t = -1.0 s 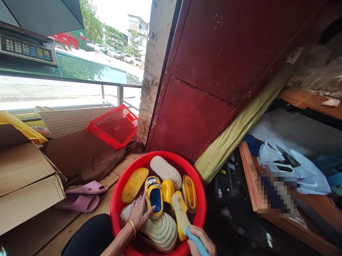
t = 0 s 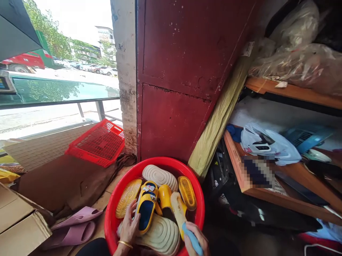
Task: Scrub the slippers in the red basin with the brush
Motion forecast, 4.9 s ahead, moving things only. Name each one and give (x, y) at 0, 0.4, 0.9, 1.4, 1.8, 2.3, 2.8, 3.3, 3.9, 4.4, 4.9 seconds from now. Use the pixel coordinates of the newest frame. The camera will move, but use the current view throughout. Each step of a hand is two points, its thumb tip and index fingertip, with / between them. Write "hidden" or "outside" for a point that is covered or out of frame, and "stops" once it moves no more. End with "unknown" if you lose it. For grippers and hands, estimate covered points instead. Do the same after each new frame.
scrub brush with blue handle: (184, 223) (177, 212) (184, 215) (185, 217) (189, 222) (177, 223) (181, 218) (197, 207) (199, 206) (199, 209) (193, 210)
yellow cartoon slipper with blue insole: (146, 207) (151, 212) (155, 215) (159, 217) (162, 220) (161, 215) (165, 215) (146, 186) (147, 191) stops
plain yellow clog slipper: (181, 212) (181, 212) (181, 212) (181, 212) (181, 212) (181, 212) (181, 212) (181, 212) (181, 212) (183, 214) (172, 209)
left hand: (139, 211)/(137, 200) (141, 215)/(143, 207) unknown
right hand: (185, 234)/(182, 228) (177, 222)/(175, 216) (191, 221)/(186, 217) (189, 224)/(185, 221) (195, 229)/(189, 227) (186, 240)/(183, 228) (190, 234)/(185, 225) (205, 212)/(199, 210) (203, 209)/(199, 207) (204, 211)/(200, 210) (197, 215)/(194, 211)

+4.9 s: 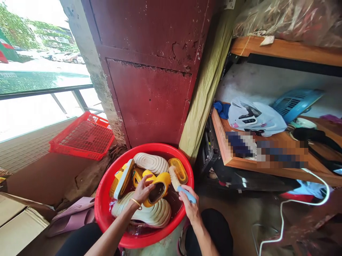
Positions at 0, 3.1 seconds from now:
scrub brush with blue handle: (179, 187) (142, 201)
plain yellow clog slipper: (158, 189) (138, 189)
left hand: (155, 185)/(153, 177) (131, 191)/(135, 192)
right hand: (182, 191)/(181, 188) (144, 217)/(138, 209)

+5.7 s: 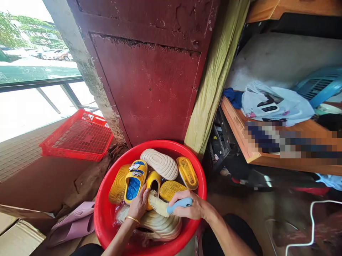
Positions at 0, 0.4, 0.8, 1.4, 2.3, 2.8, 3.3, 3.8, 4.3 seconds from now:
scrub brush with blue handle: (168, 209) (159, 201) (162, 189) (164, 201) (167, 189) (177, 184) (187, 188) (181, 195) (157, 198)
left hand: (146, 190)/(146, 185) (147, 191)/(147, 185) (154, 202)/(150, 185) (151, 201)/(148, 183) (149, 202)/(148, 183) (146, 203)/(147, 184) (148, 200)/(148, 186) (155, 199)/(150, 184) unknown
right hand: (175, 210)/(169, 210) (157, 208)/(155, 210) (161, 191)/(160, 190) (170, 207)/(165, 205) (171, 188)/(170, 188) (186, 180)/(184, 182) (193, 189)/(191, 185) (185, 194)/(184, 196) (163, 214)/(155, 211)

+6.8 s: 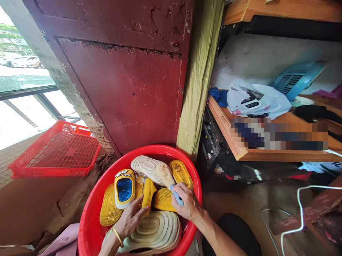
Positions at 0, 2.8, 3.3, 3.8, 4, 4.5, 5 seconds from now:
scrub brush with blue handle: (171, 185) (173, 180) (162, 209) (161, 194) (164, 190) (164, 189) (156, 201)
plain yellow clog slipper: (148, 195) (128, 201) (137, 202) (131, 203) (129, 204) (132, 200) (144, 207)
left hand: (147, 206)/(146, 197) (119, 197)/(130, 191) (134, 200)/(132, 188) (138, 201)/(121, 184) (137, 200)/(121, 186) (138, 201)/(120, 183) (153, 213)/(140, 187)
right hand: (174, 196)/(172, 195) (173, 195)/(170, 190) (160, 220)/(158, 214) (161, 213)/(157, 213) (165, 206)/(161, 203) (165, 205)/(161, 201) (154, 225)/(150, 221)

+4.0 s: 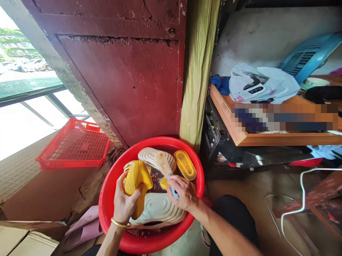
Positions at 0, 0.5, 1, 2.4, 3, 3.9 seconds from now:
scrub brush with blue handle: (168, 175) (167, 174) (161, 184) (164, 183) (168, 181) (170, 183)
plain yellow clog slipper: (137, 186) (140, 183) (151, 189) (121, 190) (132, 190) (137, 186)
left hand: (143, 183)/(129, 172) (144, 184)/(129, 170) (158, 193)/(146, 173) (103, 182)/(113, 179) (116, 182)/(129, 174) (145, 188)/(141, 179)
right hand: (169, 188)/(165, 185) (168, 187)/(165, 184) (159, 203)/(156, 200) (150, 212)/(148, 194) (154, 207)/(148, 202) (154, 209)/(150, 207)

